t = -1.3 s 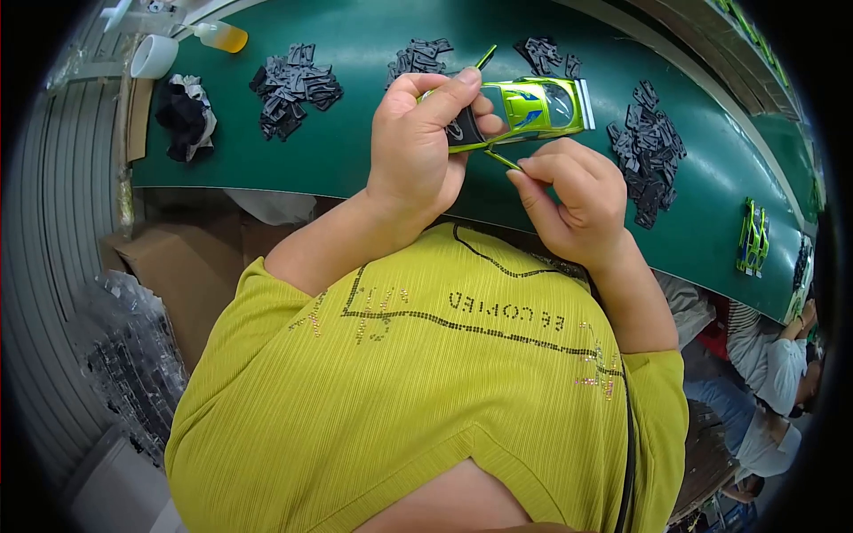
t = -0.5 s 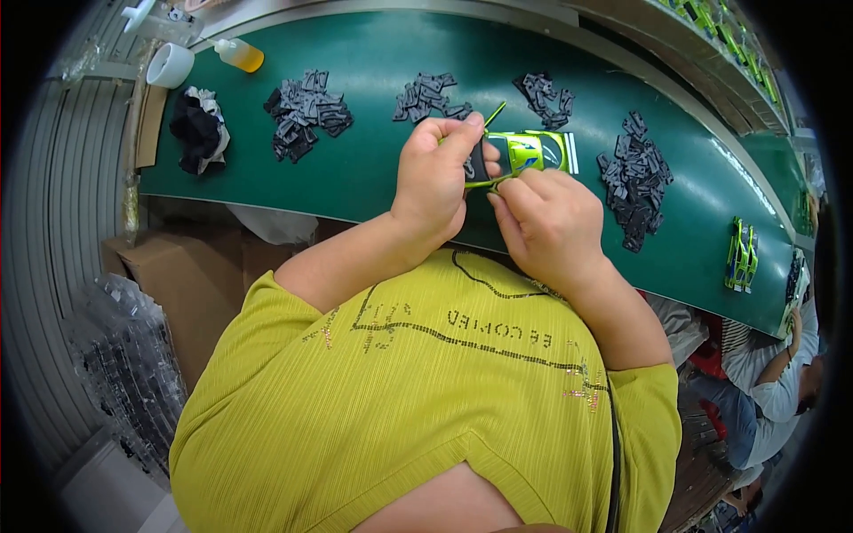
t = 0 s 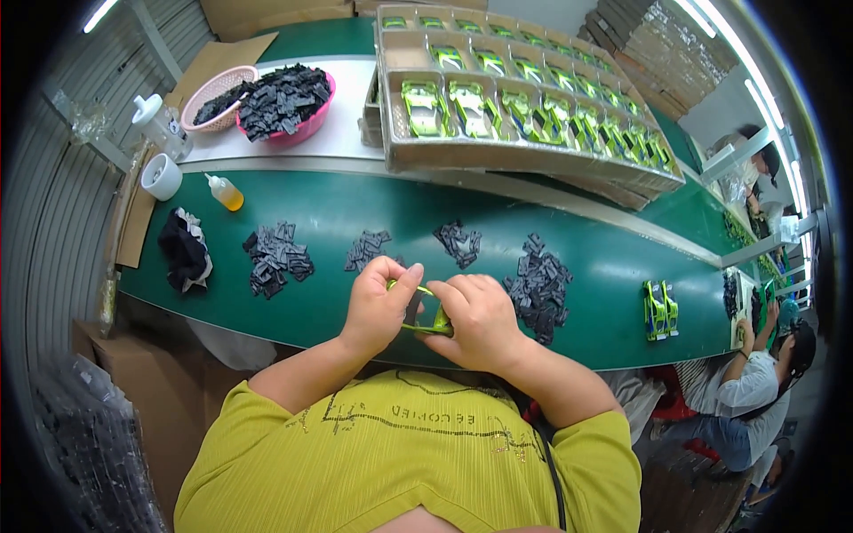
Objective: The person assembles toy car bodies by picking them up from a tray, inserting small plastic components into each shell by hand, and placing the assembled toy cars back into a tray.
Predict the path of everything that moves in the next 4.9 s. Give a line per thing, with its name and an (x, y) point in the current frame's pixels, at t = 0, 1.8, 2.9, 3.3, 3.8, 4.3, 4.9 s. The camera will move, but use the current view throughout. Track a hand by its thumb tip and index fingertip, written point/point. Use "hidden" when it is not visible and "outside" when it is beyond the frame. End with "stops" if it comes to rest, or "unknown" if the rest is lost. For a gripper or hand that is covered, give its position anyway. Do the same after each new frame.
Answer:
lime green toy car shell: (448, 57) (546, 71) (430, 316) (434, 316) (429, 320) stops
small black plastic part: hidden hidden (471, 257) (489, 254) (426, 302) stops
left hand: (416, 265)/(405, 279) (416, 222)/(399, 194) (407, 321)/(410, 292) (406, 310)/(411, 294) (425, 314)/(421, 298) (414, 313)/(413, 298) (416, 309)/(414, 298)
right hand: (433, 336)/(434, 288) (538, 51)/(515, 53) (478, 263)/(483, 256) (492, 261)/(490, 257) (439, 314)/(444, 307) (446, 311)/(444, 308) (435, 306)/(439, 304)

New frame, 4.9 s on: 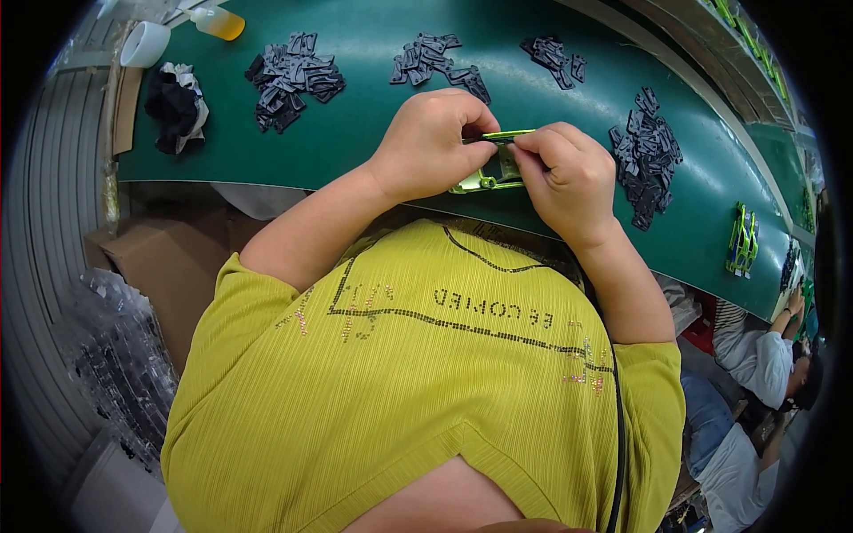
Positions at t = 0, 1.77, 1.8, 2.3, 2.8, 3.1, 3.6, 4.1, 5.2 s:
lime green toy car shell: (498, 163) (502, 177) (502, 177) (492, 158) (489, 159) (492, 154) (495, 152) (493, 148) (547, 130)
small black plastic part: hidden (478, 88) (479, 91) (481, 168) hidden hidden hidden hidden hidden
left hand: (488, 147)/(486, 131) (474, 193)/(490, 138) (473, 191)/(490, 137) (470, 174)/(497, 124) (474, 178)/(496, 124) (477, 181)/(481, 159) (471, 173)/(472, 169) (468, 172)/(478, 165) (536, 51)/(554, 69)
right hand: (517, 147)/(525, 145) (481, 101)/(506, 93) (484, 103)/(507, 95) (508, 176)/(501, 168) (515, 181)/(495, 171) (506, 183)/(496, 157) (494, 184)/(496, 176) (505, 172)/(507, 163) (557, 93)/(563, 83)

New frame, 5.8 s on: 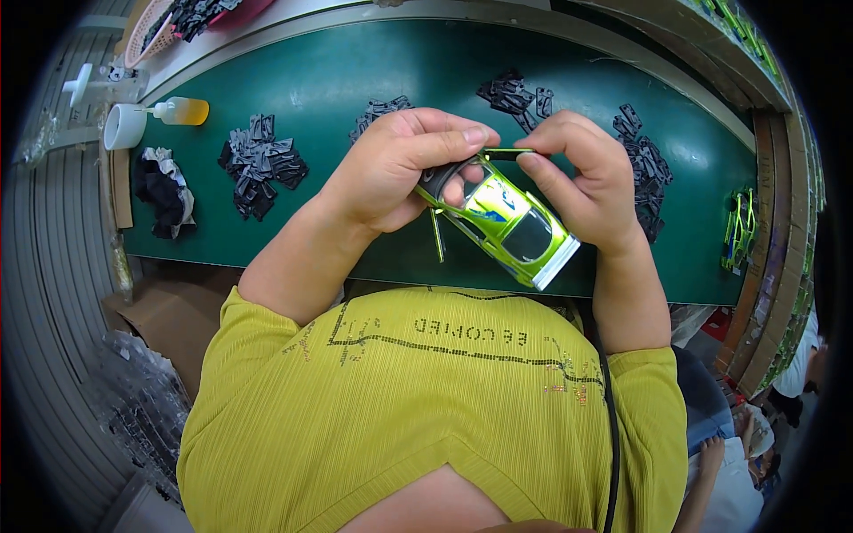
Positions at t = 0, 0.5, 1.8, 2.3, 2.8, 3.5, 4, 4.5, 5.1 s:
lime green toy car shell: (496, 213) (504, 224) (496, 130) (509, 128) (463, 121) (494, 121) (496, 121) (497, 140) (521, 185)
left hand: (473, 126)/(496, 137) (486, 143)/(506, 152) (424, 87)/(412, 94) (442, 94)/(425, 96) (409, 99)/(398, 101) (419, 89)/(404, 88) (436, 88)/(422, 91) (442, 83)/(452, 97) (493, 116)/(497, 132)
right hand: (522, 159)/(529, 150) (509, 173)/(510, 163) (491, 202)/(501, 196) (488, 189)/(494, 182) (458, 188)/(466, 187) (486, 188)/(510, 182) (484, 187)/(496, 178) (587, 167)/(590, 170) (523, 146)/(523, 140)

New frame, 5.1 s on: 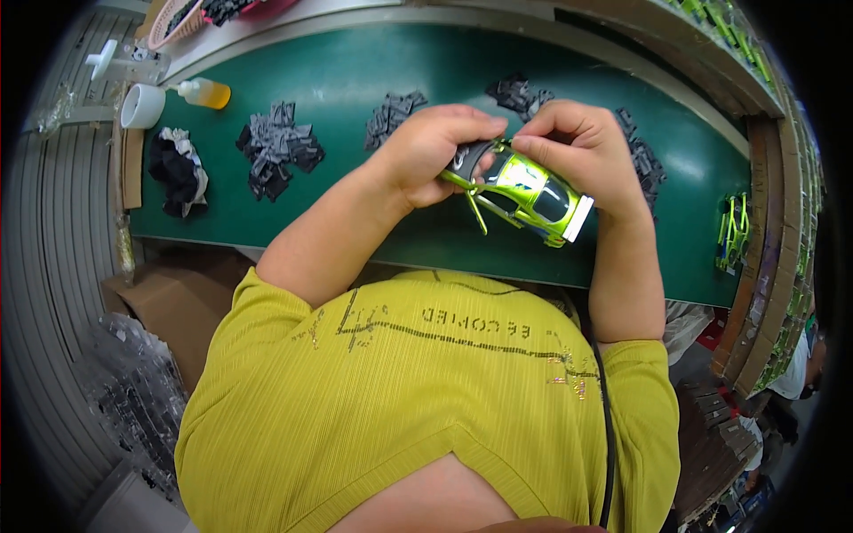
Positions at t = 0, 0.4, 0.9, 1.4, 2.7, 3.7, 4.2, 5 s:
lime green toy car shell: (517, 184) (474, 168) (468, 165) (461, 145) outside stops
lime green toy car shell: hidden outside outside outside outside (484, 207) (433, 196) (400, 200)
lime green toy car shell: (725, 232) (725, 232) (725, 232) (725, 232) (725, 232) (725, 232) (712, 226) (808, 287)
left hand: (493, 121)/(497, 135) (455, 115)/(454, 118) (470, 140)/(471, 134) (425, 119)/(428, 107) (486, 160)/(488, 146) (468, 217)/(492, 180) (430, 208)/(442, 173) (400, 209)/(406, 166)
right hand: (519, 147)/(519, 142) (475, 220)/(487, 134) (481, 194)/(496, 142) (514, 159)/(500, 139) outside (705, 204)/(717, 212) (706, 239)/(716, 237) (811, 303)/(810, 286)

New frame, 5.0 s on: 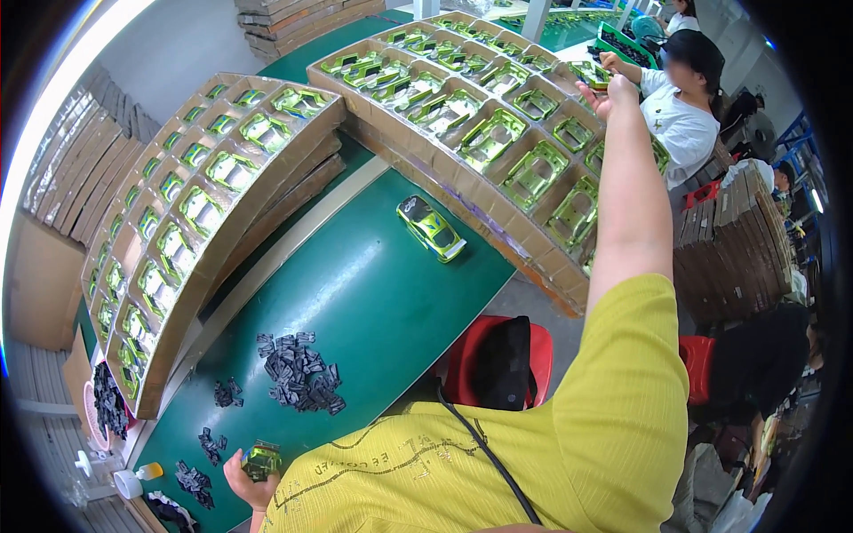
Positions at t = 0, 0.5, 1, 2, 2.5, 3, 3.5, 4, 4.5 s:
lime green toy car shell: (260, 462) (262, 458) (257, 451) (258, 452) (256, 451) (269, 443) stops
lime green toy car shell: (431, 228) (431, 228) (424, 219) (639, 113) (625, 109) hidden hidden hidden hidden
small black plastic part: hidden hidden hidden hidden hidden hidden hidden (250, 363) (252, 437)
left hand: (265, 466)/(238, 451) (266, 462)/(241, 448) (263, 458)/(238, 445) (264, 460)/(239, 448) (262, 459)/(238, 446) (273, 459)/(245, 448) (273, 456)/(241, 442) (266, 459)/(238, 439) (254, 442)/(246, 434)
right hand: (610, 76)/(593, 72) (575, 46)/(573, 49) (424, 241)/(436, 202) (653, 116)/(633, 109) (616, 107)/(611, 112) (535, 108)/(528, 106) (280, 395)/(281, 386) (255, 370)/(248, 355) (255, 433)/(250, 431)

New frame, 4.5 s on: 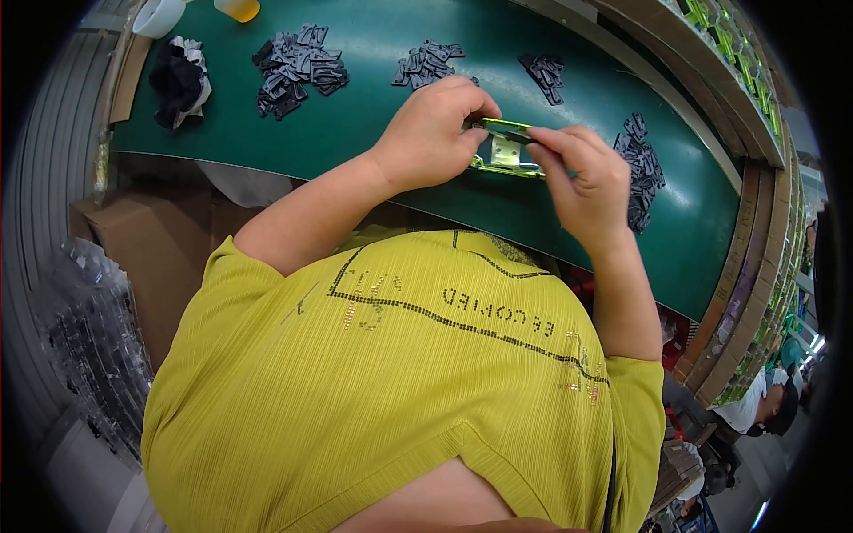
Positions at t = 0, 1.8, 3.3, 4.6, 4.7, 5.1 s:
lime green toy car shell: (504, 148) (497, 194) (496, 164) (498, 155) (489, 151) (492, 147)
small black plastic part: hidden (464, 88) (482, 77) (503, 144) (504, 133) (484, 129)
left hand: (479, 131)/(488, 116) (487, 161)/(489, 152) (465, 181)/(482, 127) (482, 153)/(482, 136) (476, 144)/(474, 125) (468, 132)/(472, 115)
right hand: (540, 144)/(538, 134) (514, 169)/(524, 165) (488, 90)/(490, 75) (514, 155)/(511, 142) (522, 145)/(515, 130) (513, 143)/(511, 134)

